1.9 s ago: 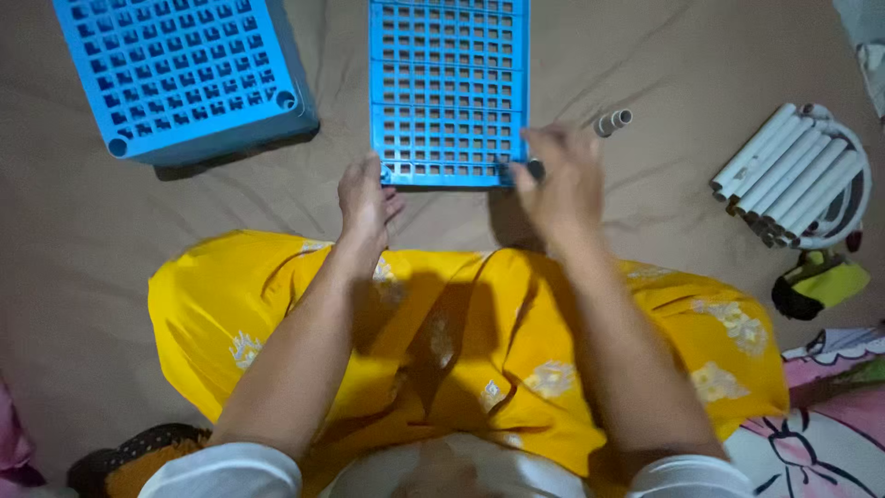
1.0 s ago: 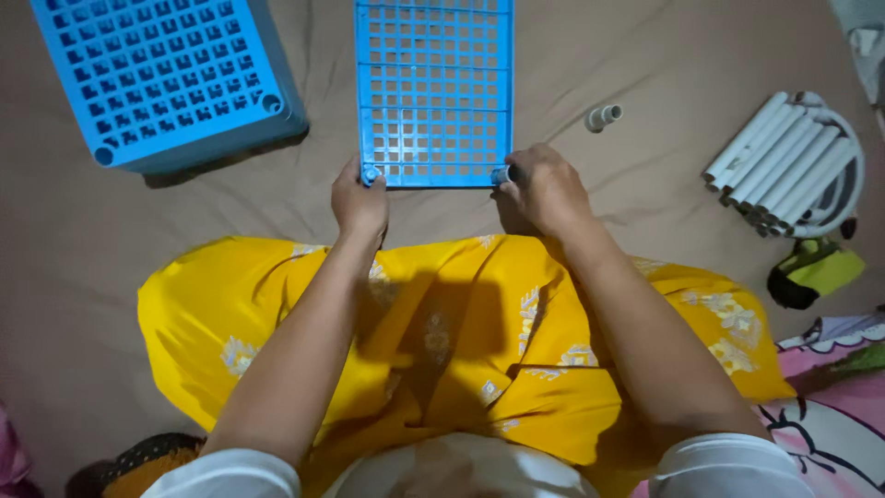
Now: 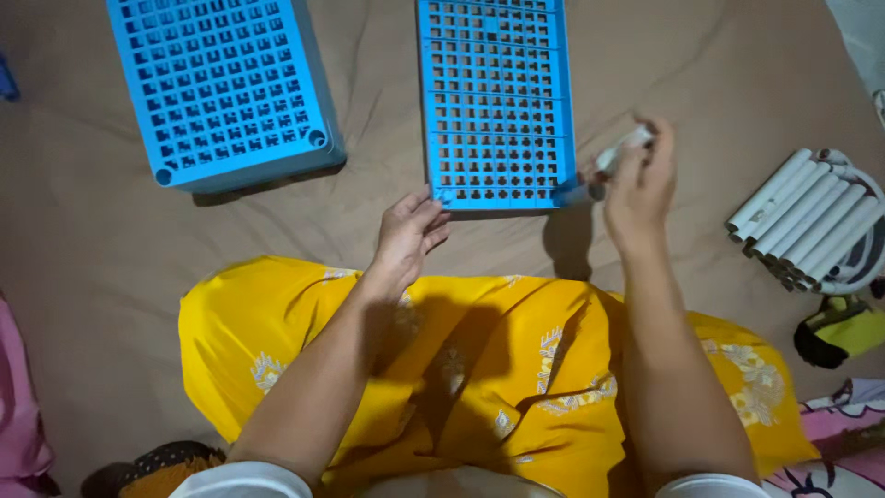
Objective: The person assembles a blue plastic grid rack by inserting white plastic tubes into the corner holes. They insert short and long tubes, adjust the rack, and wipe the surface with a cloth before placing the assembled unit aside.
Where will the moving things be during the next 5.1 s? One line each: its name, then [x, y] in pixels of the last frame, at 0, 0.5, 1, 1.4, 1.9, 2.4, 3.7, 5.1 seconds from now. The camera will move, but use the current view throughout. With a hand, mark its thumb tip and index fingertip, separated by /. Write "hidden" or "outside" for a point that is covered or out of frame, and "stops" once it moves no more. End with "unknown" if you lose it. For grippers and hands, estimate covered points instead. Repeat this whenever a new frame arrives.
blue plastic grid shelf: [496, 97] [486, 95] [493, 97] [493, 99] [495, 92] [497, 71] [494, 64] [486, 61]
short white connector tube: [577, 192] [561, 201] [544, 210] [551, 209] [545, 208] [539, 207] hidden hidden
short white connector tube: [624, 148] [506, 180] [496, 189] [483, 195] [481, 192] [488, 188] hidden hidden
left hand: [435, 203]/[435, 187] [451, 198]/[443, 163] [461, 205]/[455, 168] [462, 207]/[457, 172] [462, 208]/[457, 175] [461, 206]/[456, 173] [422, 199]/[404, 162] [412, 179]/[402, 149]
right hand: [632, 147]/[638, 124] [512, 193]/[514, 166] [504, 201]/[511, 168] [504, 208]/[503, 168] [494, 209]/[504, 166] [490, 216]/[512, 156] [502, 223]/[493, 233] [533, 180]/[560, 140]

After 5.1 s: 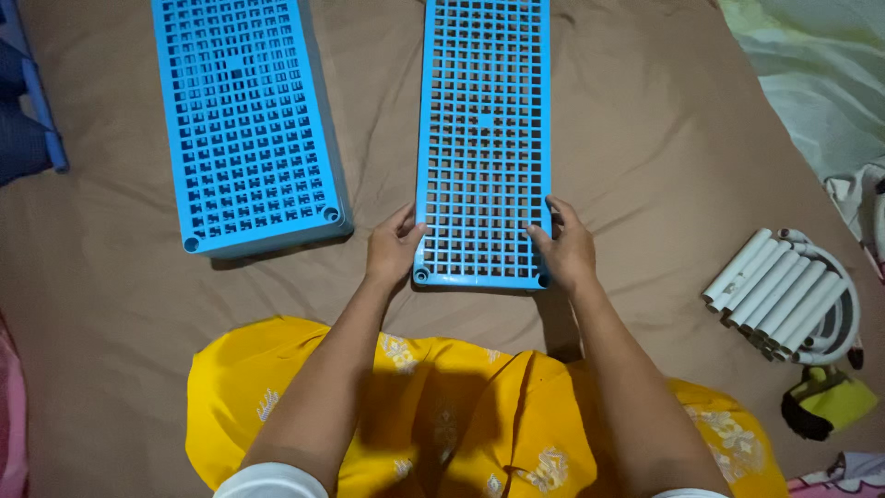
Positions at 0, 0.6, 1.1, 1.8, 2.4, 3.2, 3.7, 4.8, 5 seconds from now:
blue plastic grid shelf: [485, 131] [484, 130] [500, 131] [504, 205] stops
long white plastic tube: [737, 264] [737, 264] [737, 264] [737, 264] [712, 218] [656, 202] [564, 229] [494, 313] [469, 287]
left hand: [423, 228]/[415, 203] [432, 239]/[435, 229] [427, 237]/[430, 223] [545, 228]/[547, 218] [623, 255]/[624, 256] [616, 233]/[613, 230] [496, 212]/[511, 222] [466, 275]/[475, 260] [457, 262]/[455, 246]
right hand: [529, 228]/[550, 194] [567, 241]/[570, 233] [548, 250]/[540, 243] [708, 223]/[713, 220] [669, 257]/[678, 252] [658, 236]/[666, 224] [611, 225]/[605, 218] [490, 293]/[477, 318] [485, 302]/[479, 312]

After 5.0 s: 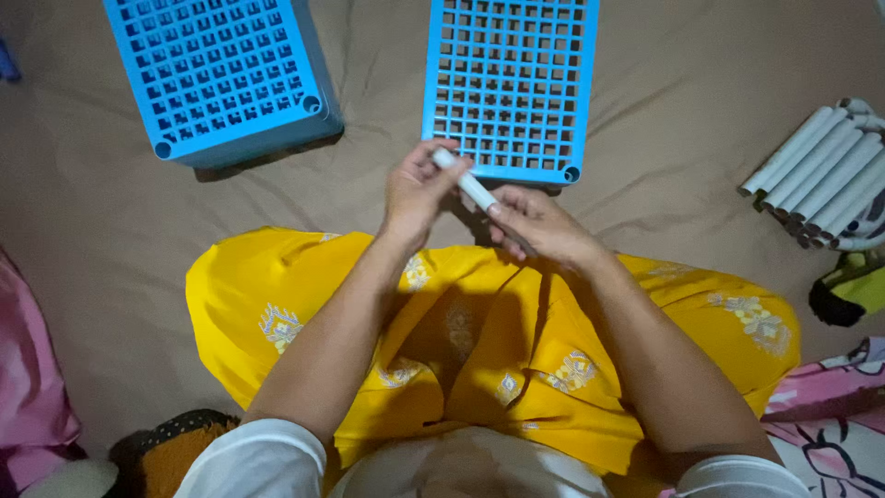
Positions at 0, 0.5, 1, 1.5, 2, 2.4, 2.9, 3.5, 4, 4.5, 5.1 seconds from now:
blue plastic grid shelf: [509, 83] [509, 83] [509, 83] [509, 83] [509, 83] [509, 83] [509, 83] [509, 83] [536, 84] [532, 75] [528, 82]
long white plastic tube: [473, 190] [479, 181] [470, 174] [549, 161] [638, 138] [627, 139] [635, 142] [645, 126] [579, 143] [550, 151] [567, 141]
left hand: [459, 162]/[457, 145] [449, 153]/[448, 124] [421, 143]/[431, 134] [479, 199]/[476, 183] [434, 160]/[431, 157] [410, 152]/[421, 159] [388, 142]/[415, 146] [400, 148]/[421, 149] [454, 177]/[453, 160] [451, 178]/[449, 160] [447, 175]/[448, 161]
right hand: [491, 206]/[485, 217] [492, 212]/[492, 217] [507, 198]/[501, 201] [558, 164]/[558, 149] [646, 127]/[615, 112] [638, 137]/[614, 129] [640, 132]/[623, 131] [641, 125]/[622, 120] [574, 146]/[568, 141] [550, 158]/[545, 141] [566, 154]/[555, 126]

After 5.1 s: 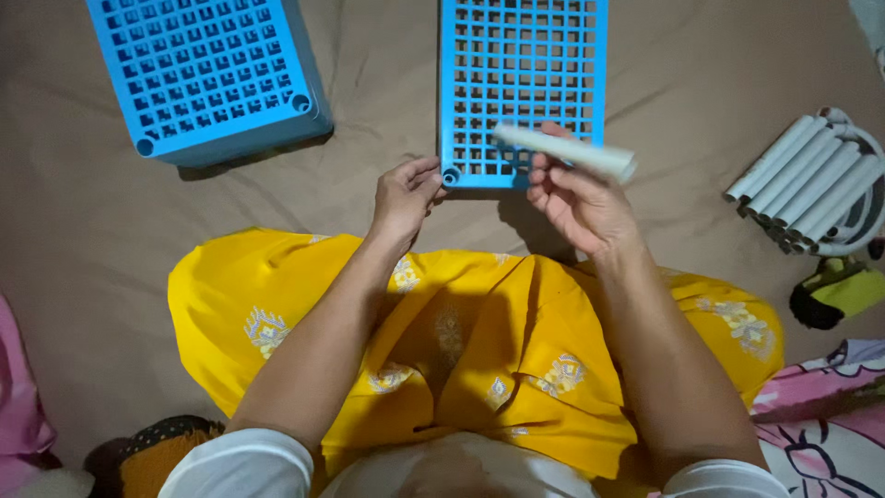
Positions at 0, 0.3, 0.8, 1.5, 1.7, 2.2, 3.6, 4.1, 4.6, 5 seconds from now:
blue plastic grid shelf: [523, 86] [524, 87] [525, 82] [528, 82] [491, 81] [469, 82] [472, 96] [471, 92] [473, 82] [471, 79]
long white plastic tube: [564, 149] [566, 143] [561, 148] [559, 147] [614, 136] [612, 139] [555, 160] [554, 173] [551, 173] [544, 171]
left hand: [438, 177]/[439, 163] [438, 174]/[436, 160] [444, 174]/[446, 161] [456, 184]/[455, 173] [404, 154]/[403, 146] [453, 169]/[453, 175] [464, 167]/[471, 171] stops
right hand: [560, 160]/[549, 131] [564, 150]/[547, 142] [561, 154]/[542, 147] [554, 156]/[554, 143] [604, 135]/[599, 134] [596, 138]/[599, 135] [536, 175]/[548, 151] [529, 184]/[539, 173] [545, 187]/[536, 165] [529, 186]/[536, 156]

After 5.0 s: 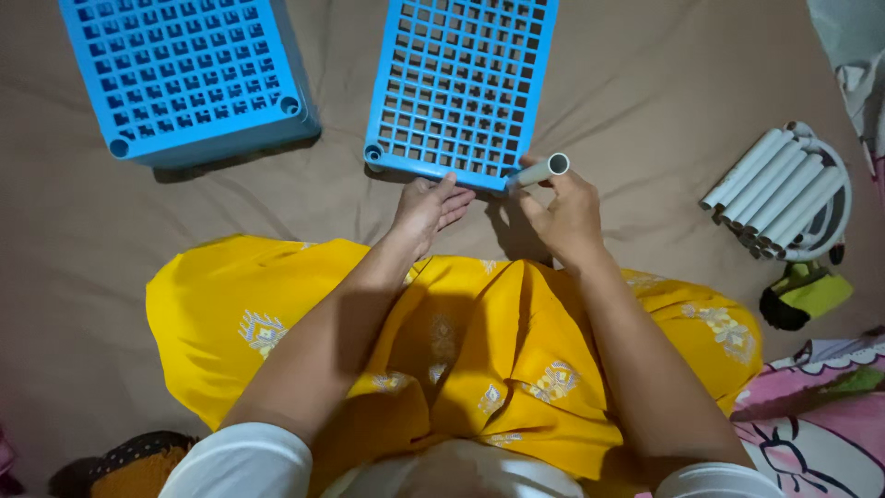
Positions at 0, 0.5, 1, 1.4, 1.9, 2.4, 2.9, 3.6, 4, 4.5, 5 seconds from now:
blue plastic grid shelf: [462, 86] [464, 85] [465, 83] [462, 83] [447, 43] stops
long white plastic tube: hidden hidden hidden hidden [770, 146] [770, 146] [763, 132] [743, 126] [689, 190] [704, 188] [557, 234]
left hand: [452, 175]/[457, 179] [454, 176]/[461, 182] [453, 175]/[457, 182] [452, 176]/[458, 181] [476, 198]/[478, 205] [563, 181]/[563, 185] [583, 176]/[583, 185] [636, 139]/[624, 119] [608, 126]/[598, 139] [585, 152]/[569, 143] [340, 169]/[339, 164]
right hand: [519, 189]/[526, 161] [521, 187]/[527, 168] [523, 184]/[524, 166] [520, 188]/[522, 169] [548, 179]/[566, 144] [704, 175]/[720, 175] [677, 173]/[709, 163] [674, 171]/[649, 153] [650, 205]/[620, 188] [704, 171]/[682, 161] [582, 194]/[565, 205]

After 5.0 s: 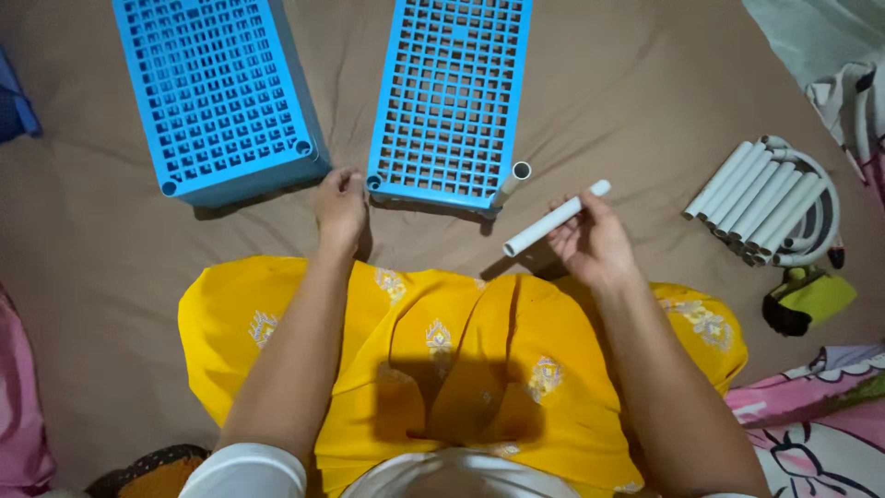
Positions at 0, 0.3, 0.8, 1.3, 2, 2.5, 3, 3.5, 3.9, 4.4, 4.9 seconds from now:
blue plastic grid shelf: [451, 90] [469, 90] [503, 91] [520, 97] [519, 102] [521, 102] [516, 103] [519, 99] stops
long white plastic tube: [510, 184] [531, 177] [600, 166] [634, 166] [626, 167] [616, 174] [607, 178] stops
long white plastic tube: [557, 219] [538, 223] [497, 223] [518, 153] [487, 154] [462, 171] [446, 176] [448, 175] stops
left hand: [357, 175]/[357, 171] [380, 169]/[388, 173] [440, 184]/[444, 184] [460, 200]/[462, 189] [459, 199]/[462, 188] [458, 200]/[462, 195] [453, 203]/[461, 197] stops
right hand: [588, 190]/[571, 202] [571, 201]/[558, 208] [532, 209]/[521, 210] [548, 154]/[551, 145] [504, 168]/[508, 147] [469, 190]/[470, 170] [457, 196]/[459, 178] stops

